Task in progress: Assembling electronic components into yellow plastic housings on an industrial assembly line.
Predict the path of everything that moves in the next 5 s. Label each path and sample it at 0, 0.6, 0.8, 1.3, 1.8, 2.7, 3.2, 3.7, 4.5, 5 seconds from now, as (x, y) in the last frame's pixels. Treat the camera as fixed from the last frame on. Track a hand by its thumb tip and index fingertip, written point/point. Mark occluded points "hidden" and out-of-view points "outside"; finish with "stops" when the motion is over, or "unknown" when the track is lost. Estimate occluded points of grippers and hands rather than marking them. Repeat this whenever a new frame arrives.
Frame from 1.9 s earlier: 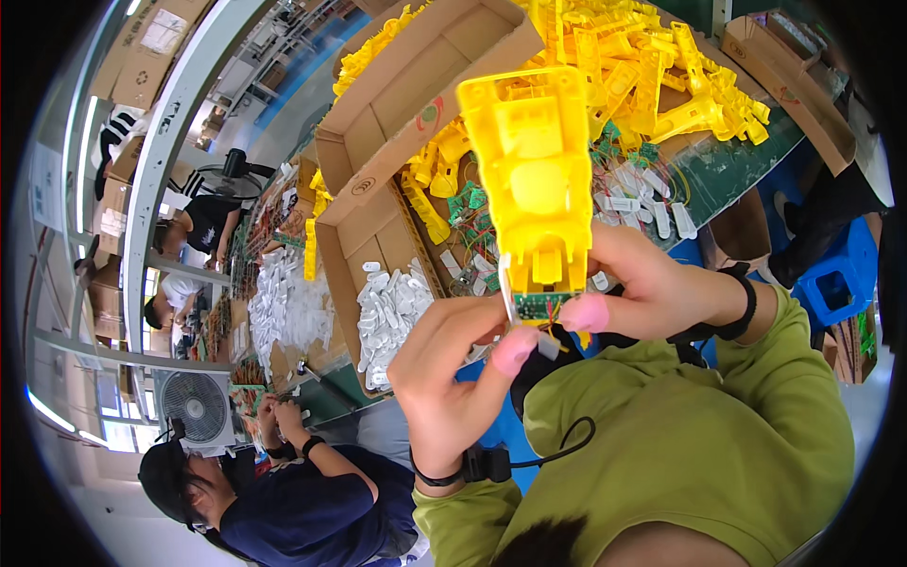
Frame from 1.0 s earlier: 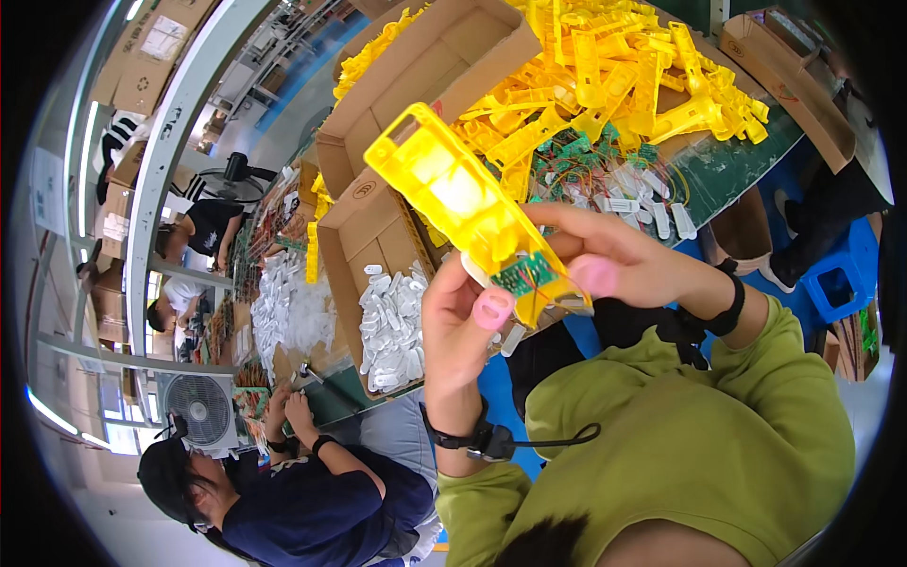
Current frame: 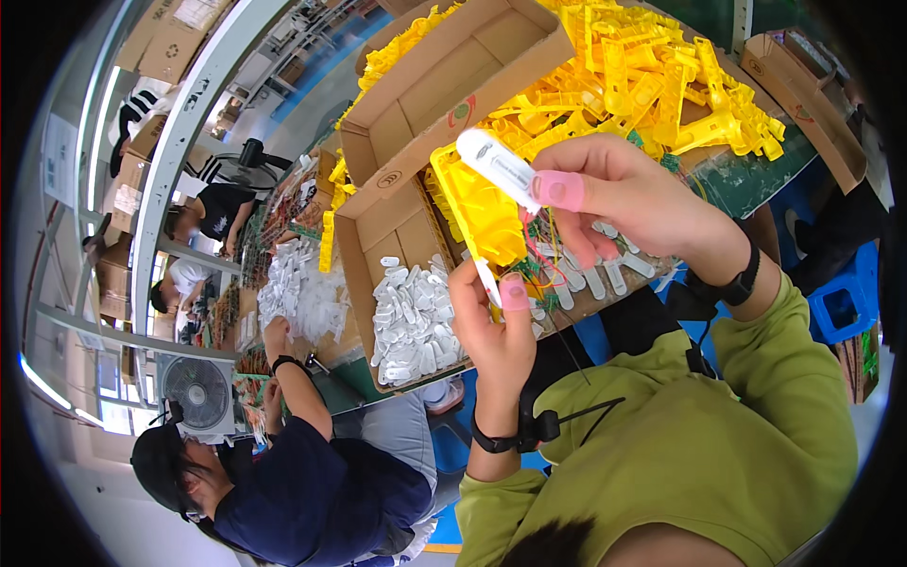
yellow plastic housing: (485, 213) (427, 219) (423, 213) (458, 210) (468, 225) (497, 217) (508, 235) (565, 242) (522, 236) (496, 268)
green circuit board: (526, 269) (480, 263) (482, 263) (506, 270) hidden hidden hidden hidden hidden (564, 331)
white wired module: (499, 167) (674, 252) (705, 247) (625, 142) (544, 163) (534, 165) (535, 196) (552, 169) (502, 177) (460, 207)
left hand: (511, 276)/(484, 252) (465, 268)/(453, 250) (468, 269)/(451, 250) (505, 276)/(474, 258) (512, 286)/(487, 266) (539, 284)/(497, 253) (530, 281)/(494, 256) (563, 297)/(542, 271) (542, 289)/(522, 256) (550, 337)/(504, 278)
right hand: (543, 186)/(529, 217) (645, 285)/(615, 256) (664, 310)/(649, 293) (645, 175)/(586, 80) (578, 162)/(531, 123) (583, 168)/(539, 141) (585, 181)/(543, 179) (587, 177)/(586, 153) (544, 176)/(500, 192) (582, 324)/(543, 279)

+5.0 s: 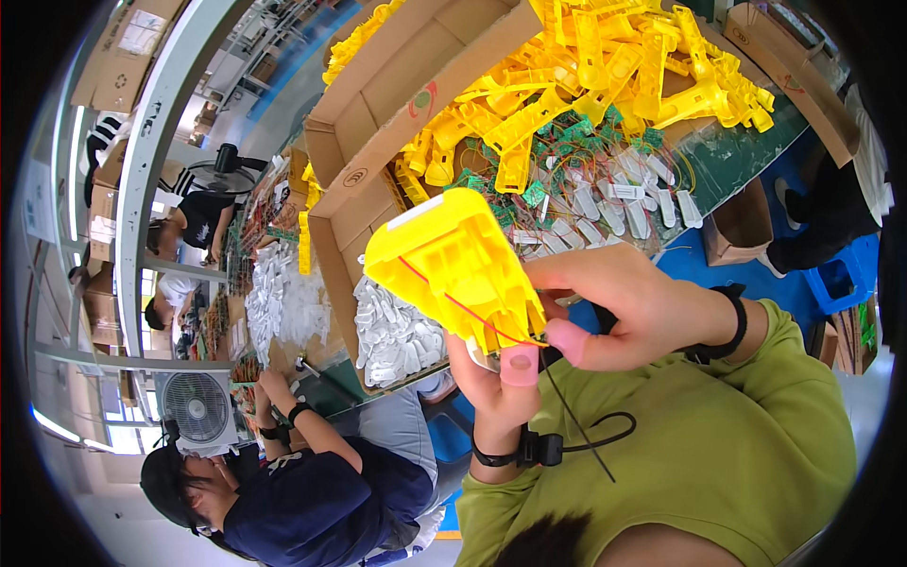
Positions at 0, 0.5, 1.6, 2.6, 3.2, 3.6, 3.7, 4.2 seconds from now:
yellow plastic housing: (461, 276) (381, 136) (368, 113) stops
green circuit board: (540, 339) (385, 150) (369, 119) stops
yellow plastic housing: hidden hidden (672, 55) (519, 250) (550, 300) (563, 317) (561, 336) (561, 324)
small white plastic piece: hidden hidden (395, 287) (500, 279) (532, 275) (539, 297) hidden hidden
left hand: (525, 348)/(472, 284) (380, 131)/(391, 135) (402, 292)/(397, 279) (498, 281)/(495, 277) (513, 294)/(510, 277) (530, 317)/(526, 300) (539, 330)/(534, 314) (550, 328)/(564, 323)
right hand: (559, 333)/(511, 288) (616, 189)/(598, 165) (686, 78)/(671, 45) (531, 266)/(527, 220) (586, 302)/(567, 254) (600, 314)/(564, 262) (601, 337)/(556, 286) (652, 135)/(651, 127)

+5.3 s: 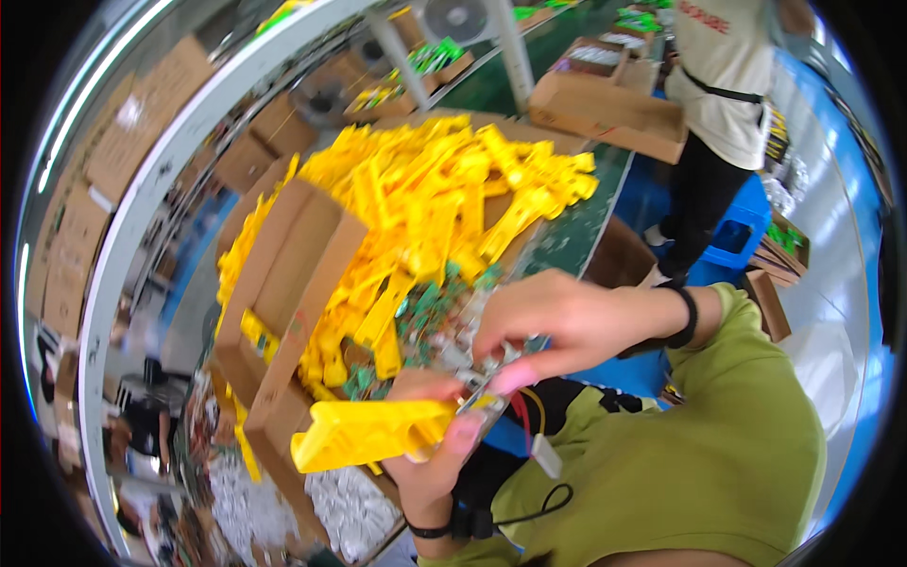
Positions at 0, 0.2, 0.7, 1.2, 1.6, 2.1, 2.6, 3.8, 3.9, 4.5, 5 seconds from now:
yellow plastic housing: (380, 432) (395, 398) (384, 374) (333, 445) (359, 418) (333, 486) (330, 487) (335, 486) (339, 483) (348, 470) (393, 434)
small white plastic piece: hidden hidden hidden (390, 477) (371, 460) (393, 508) (392, 506) hidden hidden (375, 509) (396, 479)
green circuit board: (475, 393) (490, 389) (483, 359) (443, 405) (454, 430) (443, 439) (431, 434) (406, 532) (406, 526) (402, 504) (429, 489)
white wired module: (546, 455) (540, 455) (525, 454) (513, 454) (528, 485) (503, 475) (484, 468) (470, 557) (467, 556) (468, 520) (486, 532)
left hand: (480, 414)/(450, 383) (482, 414)/(457, 377) (477, 377)/(446, 353) (433, 427)/(400, 406) (416, 447)/(419, 412) (431, 456)/(395, 437) (418, 447)/(386, 437) (320, 526)/(379, 463) (316, 522)/(370, 464) (320, 491)/(363, 439) (343, 481)/(377, 414)
right hand: (506, 386)/(502, 367) (518, 388)/(523, 376) (509, 357)/(529, 361) (467, 408)/(500, 385) (476, 438)/(510, 405) (466, 438)/(502, 420) (451, 434)/(487, 415) (427, 541)/(457, 512) (422, 533)/(455, 508) (415, 500)/(434, 484) (437, 487)/(408, 469)

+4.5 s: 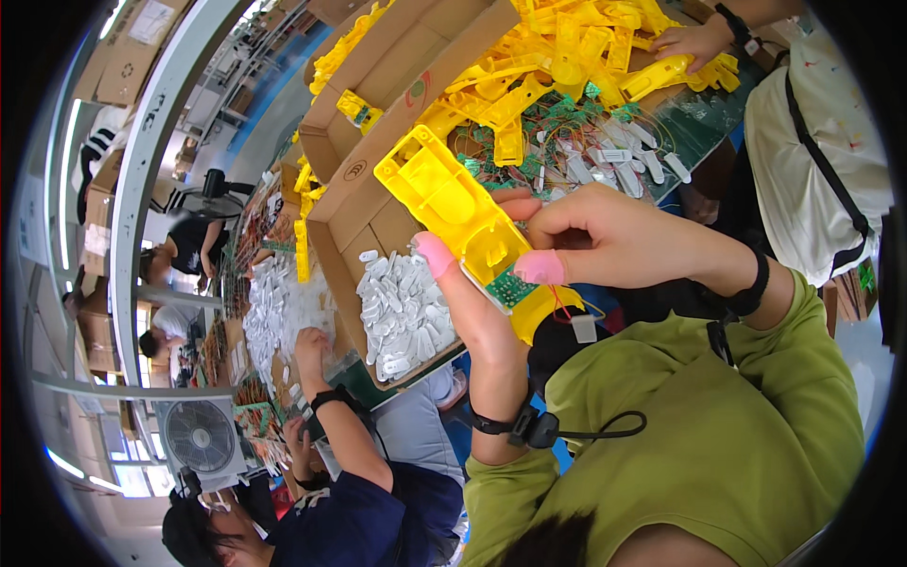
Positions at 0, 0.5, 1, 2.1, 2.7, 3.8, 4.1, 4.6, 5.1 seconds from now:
yellow plastic housing: (462, 220) (549, 172) (578, 169) (627, 154) (655, 142) (596, 149) (592, 143) (605, 148) (622, 110)
small white plastic piece: (478, 283) (530, 237) (563, 231) (601, 192) (615, 185) hidden hidden (617, 222) (629, 177)
green circuit board: (510, 288) (568, 260) (595, 260) (625, 222) (638, 221) (624, 235) (622, 232) (667, 237) (675, 194)
white wired module: (584, 329) (616, 342) (644, 326) hidden (666, 312) (700, 307) (680, 280) (687, 274) (695, 268)
left hand: (416, 238)/(490, 188) (468, 213)/(519, 160) (568, 251)/(552, 226) (611, 250)/(601, 214) (619, 251)/(593, 248) (621, 268)/(605, 214) (614, 262)/(602, 220) (642, 241)/(621, 187) (662, 188)/(643, 149)
right hand: (535, 280)/(553, 273) (587, 252)/(544, 232) (619, 254)/(584, 212) (649, 218)/(616, 176) (665, 219)/(638, 156) (656, 220)/(605, 184) (654, 229)/(608, 189) (690, 248)/(638, 157) (695, 191)/(657, 132)

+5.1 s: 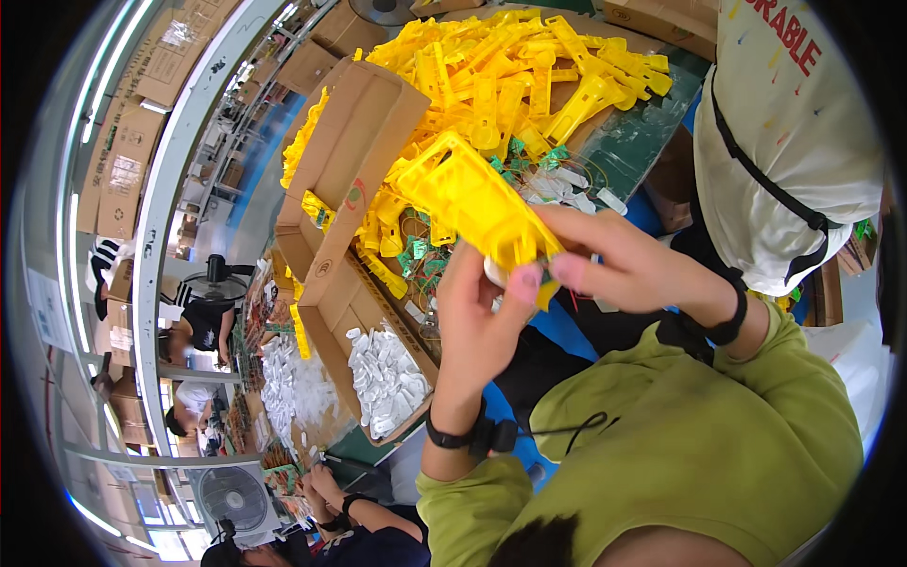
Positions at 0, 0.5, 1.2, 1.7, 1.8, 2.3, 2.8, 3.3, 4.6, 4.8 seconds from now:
yellow plastic housing: (479, 210) (481, 211) (494, 241) (508, 220) (512, 223) (427, 259) (368, 313) (403, 355) (466, 381) (472, 391)
small white plastic piece: (493, 271) (493, 268) (507, 291) (516, 266) (525, 271) (463, 300) (400, 350) (425, 388) (477, 423) (480, 428)
green circuit board: (544, 272) (528, 275) (542, 295) (557, 268) (560, 274) (488, 283) hidden hidden hidden hidden
white wired module: (577, 333) (585, 326) (577, 322) (581, 313) (595, 298) (584, 300) (571, 302) (510, 339) (410, 378) (448, 354)
left hand: (531, 270)/(517, 232) (509, 286)/(492, 263) (520, 301)/(507, 278) (545, 277)/(534, 242) (548, 281)/(537, 242) (495, 296)/(462, 281) (427, 340)/(394, 339) (440, 382)/(427, 372) (487, 415)/(473, 406) (491, 414)/(483, 404)
right hand: (559, 267)/(513, 221) (552, 273)/(509, 223) (556, 294)/(516, 242) (568, 266)/(530, 222) (570, 263)/(529, 225) (571, 288)/(546, 267) (563, 314)/(532, 289) (522, 366)/(490, 356) (416, 377)/(417, 361) (429, 375)/(440, 382)

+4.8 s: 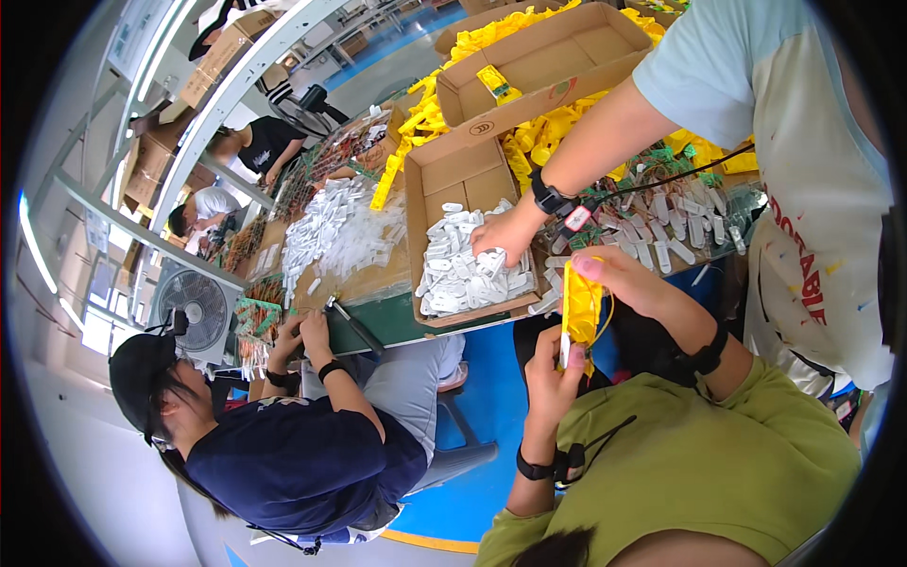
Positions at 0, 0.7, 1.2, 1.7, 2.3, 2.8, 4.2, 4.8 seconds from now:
yellow plastic housing: (581, 309) (567, 281) (568, 282) (561, 260) (514, 130) (479, 90) (488, 93) (488, 93)
small white plastic piece: (565, 350) (556, 327) (561, 321) (553, 298) hidden hidden hidden hidden
green circuit board: hidden hidden hidden (587, 302) (523, 145) hidden (489, 97) (489, 97)
white wired module: (581, 261) (556, 230) (548, 239) (540, 211) hidden hidden hidden hidden
yellow plastic housing: hidden hidden hidden hidden hidden hidden (662, 144) (649, 160)
left hand: (575, 344)/(567, 333) (568, 323)/(566, 303) (579, 320)/(573, 302) (573, 294)/(574, 273) (510, 135)/(512, 147) (492, 79)/(474, 83) (451, 256)/(451, 251) (538, 218)/(530, 202)
right hand: (572, 263)/(561, 282) (590, 263)/(560, 265) (585, 268)/(563, 261) (594, 260)/(572, 248) (600, 217)/(581, 217) (680, 196)/(667, 192) (658, 141)/(676, 124) (658, 178)/(654, 154)

